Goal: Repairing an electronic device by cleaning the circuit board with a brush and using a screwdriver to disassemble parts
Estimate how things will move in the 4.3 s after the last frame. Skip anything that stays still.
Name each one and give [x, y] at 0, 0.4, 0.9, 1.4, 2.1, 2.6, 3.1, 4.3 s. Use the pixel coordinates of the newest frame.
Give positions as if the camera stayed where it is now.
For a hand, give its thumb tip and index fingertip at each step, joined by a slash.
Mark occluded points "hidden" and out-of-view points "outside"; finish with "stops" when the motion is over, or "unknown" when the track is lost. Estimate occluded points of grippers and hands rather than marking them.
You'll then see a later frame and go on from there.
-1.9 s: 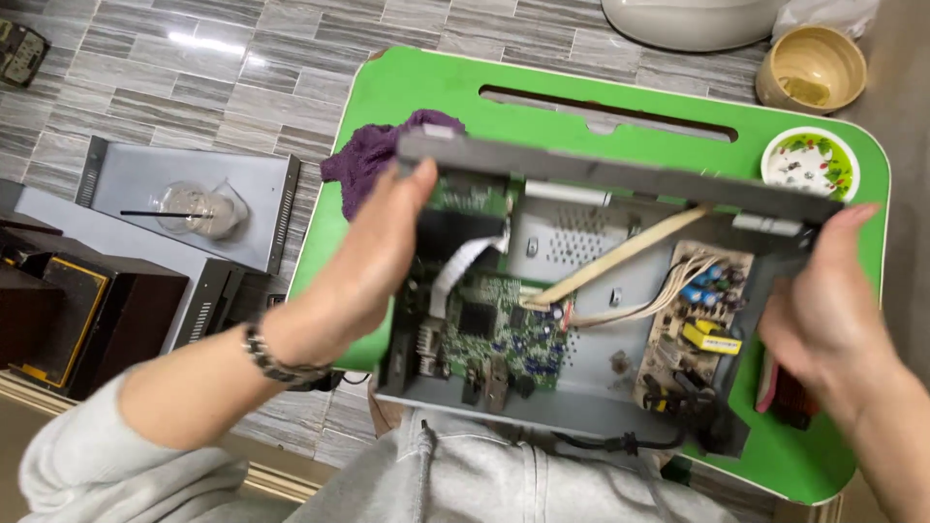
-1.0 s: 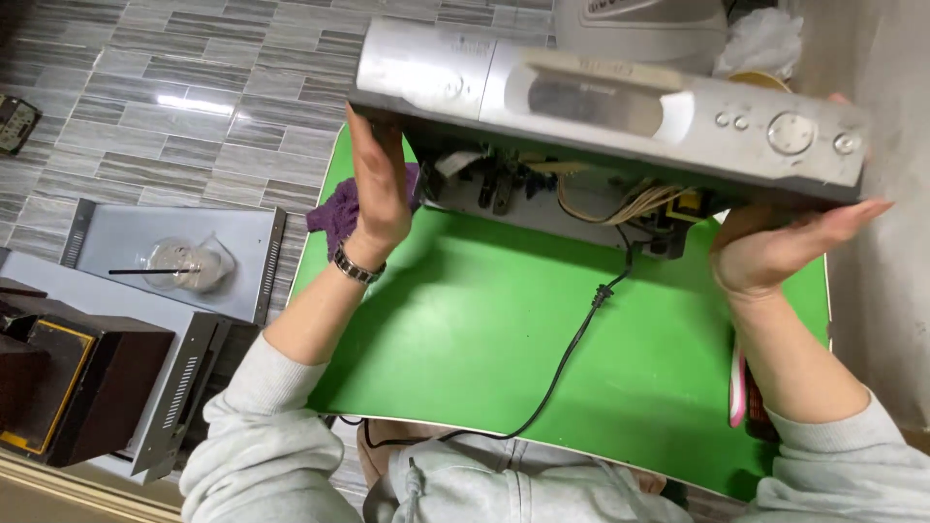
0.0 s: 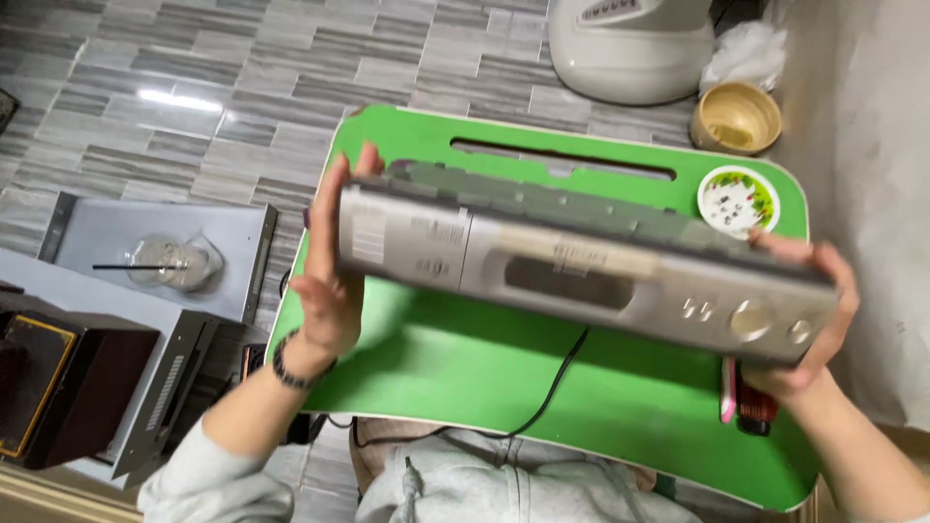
metal set-top box chassis with circuit boards: [574, 225] [545, 287] [539, 293] [544, 284] stops
silver and black front panel: [581, 276] [533, 386] [522, 399] [524, 385] [524, 385] [524, 385] [524, 385] [532, 395]
left hand: [291, 285]/[340, 162] [338, 347]/[348, 260] [364, 377]/[369, 298] [386, 382]/[378, 305] [435, 384]/[445, 361] [462, 387]/[484, 356] [478, 410]/[477, 363] [446, 388]/[422, 353]
right hand: [791, 381]/[827, 254] [692, 451]/[729, 399] [671, 396]/[656, 375] [655, 325]/[645, 318] [659, 353]/[649, 353] [633, 427]/[649, 383] [744, 405]/[743, 360] [601, 423]/[635, 389]

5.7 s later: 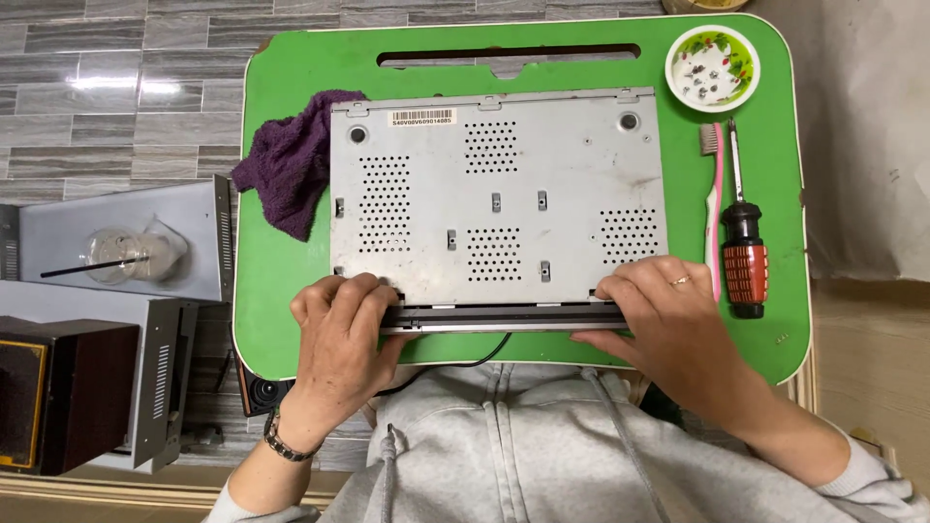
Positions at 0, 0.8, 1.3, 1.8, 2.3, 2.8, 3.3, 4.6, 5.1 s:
metal set-top box chassis with circuit boards: [494, 203] [499, 198] [499, 195] [502, 193] [495, 196] [497, 202] [497, 199] [540, 140] [537, 72]
silver and black front panel: [498, 317] [501, 313] [506, 313] [501, 314] [499, 316] [498, 338] [509, 332] [533, 277] [513, 248]
left hand: [407, 326]/[392, 295] [393, 327]/[413, 307] [458, 319]/[474, 251] [508, 277]/[544, 217] [507, 274]/[541, 218] [493, 329]/[541, 220] [498, 286]/[542, 239] [493, 146]/[541, 130] unknown
right hand: [574, 339]/[605, 295] [589, 306]/[584, 300] [527, 335]/[534, 311] [499, 328]/[498, 306] [492, 334]/[500, 309] [497, 354]/[509, 332] [501, 348]/[510, 332] [543, 274]/[513, 262] [511, 257]/[499, 244]

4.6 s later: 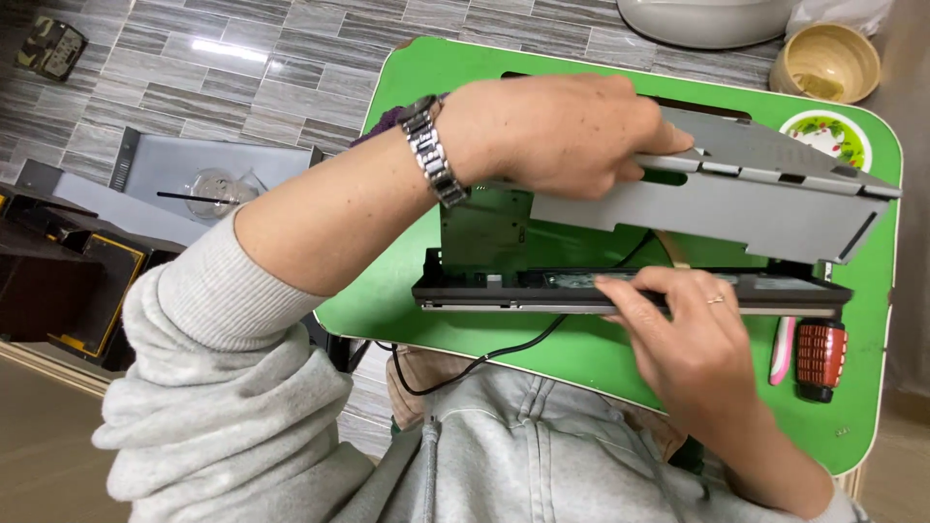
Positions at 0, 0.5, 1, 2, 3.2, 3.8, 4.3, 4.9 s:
metal set-top box chassis with circuit boards: [661, 174] [667, 115] [673, 65] [638, 56] [641, 71] [638, 83] [642, 97] [648, 98]
silver and black front panel: [632, 292] [606, 265] [582, 225] [557, 242] stops
right hand: [627, 298]/[604, 278] [593, 277]/[587, 261] [569, 247]/[572, 206] outside outside/[871, 41] outside/[864, 49] outside/[835, 65] [924, 97]/[840, 80]

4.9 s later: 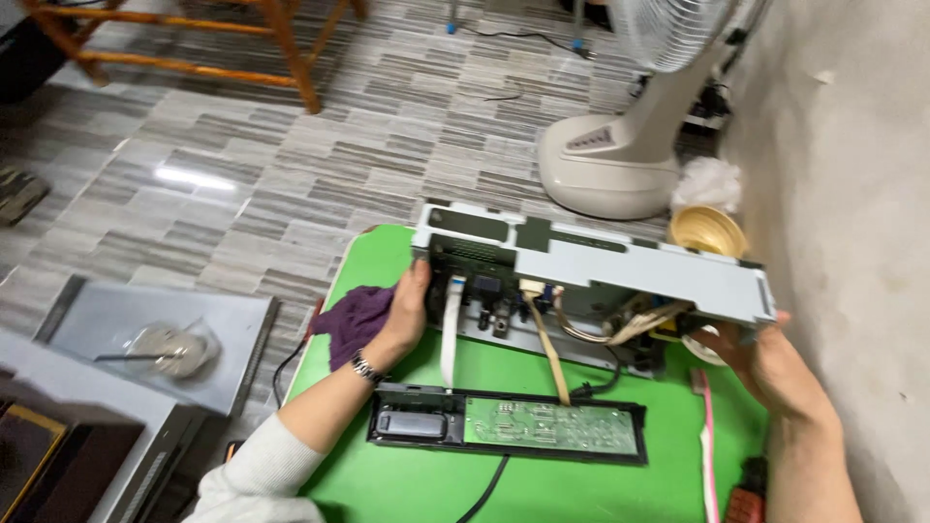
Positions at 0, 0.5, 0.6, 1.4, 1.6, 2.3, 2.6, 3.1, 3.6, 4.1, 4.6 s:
metal set-top box chassis with circuit boards: [574, 288] [586, 287] [586, 283] [589, 278] [590, 278] [589, 279] [589, 279] [583, 281] [575, 290] stops
left hand: [422, 260]/[446, 247] [427, 261]/[439, 230] [426, 261]/[438, 234] [425, 259]/[429, 240] [421, 257]/[430, 238] [419, 257]/[426, 236] [420, 252]/[448, 231] [424, 262]/[423, 243] [414, 256]/[453, 234] [431, 255]/[445, 241] [436, 261]/[432, 250]
right hand: [765, 306]/[710, 278] [779, 306]/[714, 262] [777, 303]/[708, 268] [775, 301]/[697, 251] [783, 306]/[706, 253] [788, 304]/[710, 255] [790, 310]/[713, 249] [776, 310]/[702, 253] [781, 308]/[702, 262] [771, 295]/[715, 268] [747, 287]/[677, 276]

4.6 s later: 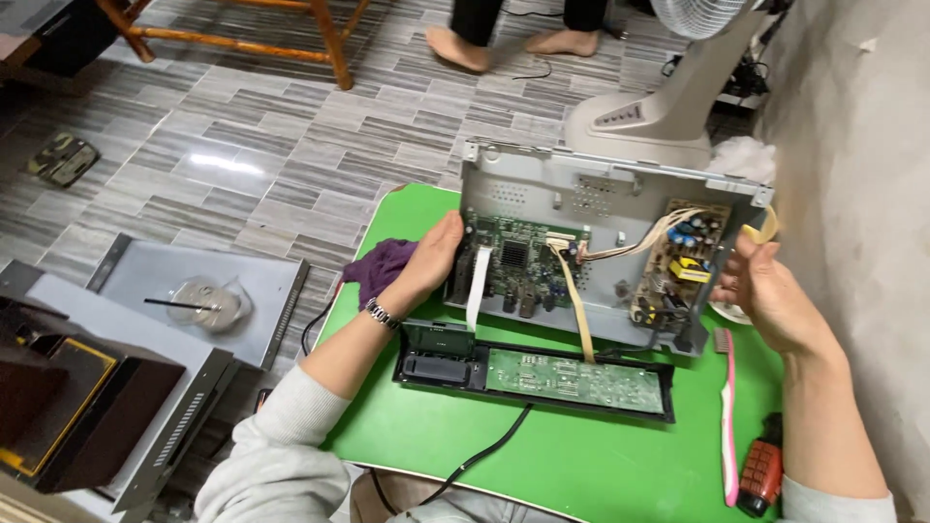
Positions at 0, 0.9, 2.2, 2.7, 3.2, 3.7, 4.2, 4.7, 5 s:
metal set-top box chassis with circuit boards: [599, 247] [582, 269] stops
silver and black front panel: [533, 376] [533, 376] [533, 376] [533, 376] [533, 376] [533, 376] [538, 373] [548, 353] [554, 300]
left hand: [460, 217]/[456, 212] [461, 222]/[461, 237] [461, 219]/[455, 193] [463, 223]/[456, 193] [375, 308]/[387, 279] [429, 402]/[389, 332] [415, 377]/[403, 365] [392, 337]/[392, 314] [395, 280]/[400, 243]
right hand: [771, 242]/[700, 238] [737, 245]/[702, 248] unknown

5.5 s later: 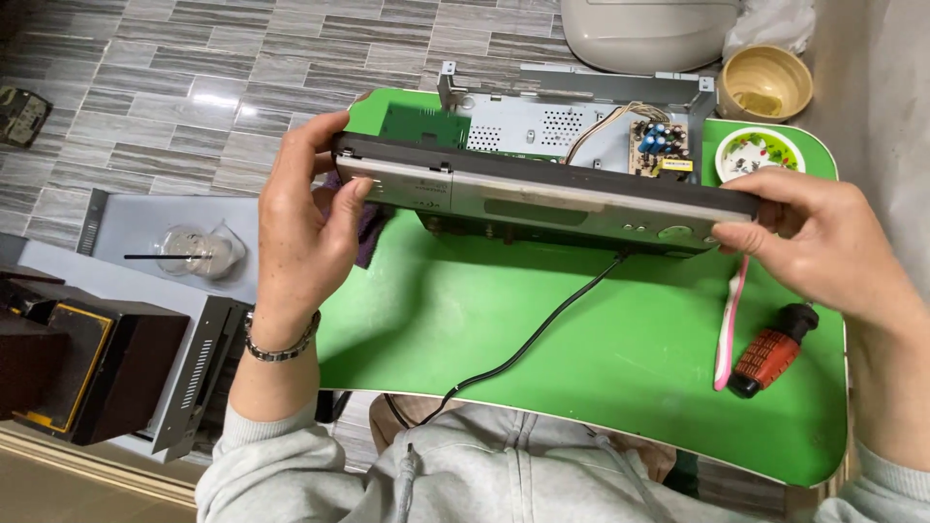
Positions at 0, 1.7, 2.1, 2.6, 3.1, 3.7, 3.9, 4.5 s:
silver and black front panel: [541, 190] [559, 262] [513, 271] [510, 273] [516, 278] [511, 270] [513, 270] [534, 241]
pink and white toothbrush: [732, 302] [732, 302] [732, 302] [738, 290] [795, 298] [786, 324] [821, 305] [785, 272]
left hand: [363, 177]/[342, 120] [401, 236]/[396, 219] [379, 231]/[377, 217] [401, 240]/[384, 213] [412, 256]/[390, 211] [386, 232]/[383, 228] [384, 228]/[381, 226] [382, 156]/[389, 166]
right hand: [718, 232]/[721, 198] [770, 329]/[772, 287] [650, 329]/[645, 304] [739, 327]/[758, 310] [801, 305]/[784, 285] [859, 292]/[814, 296] [797, 291]/[782, 330] [764, 262]/[748, 307]

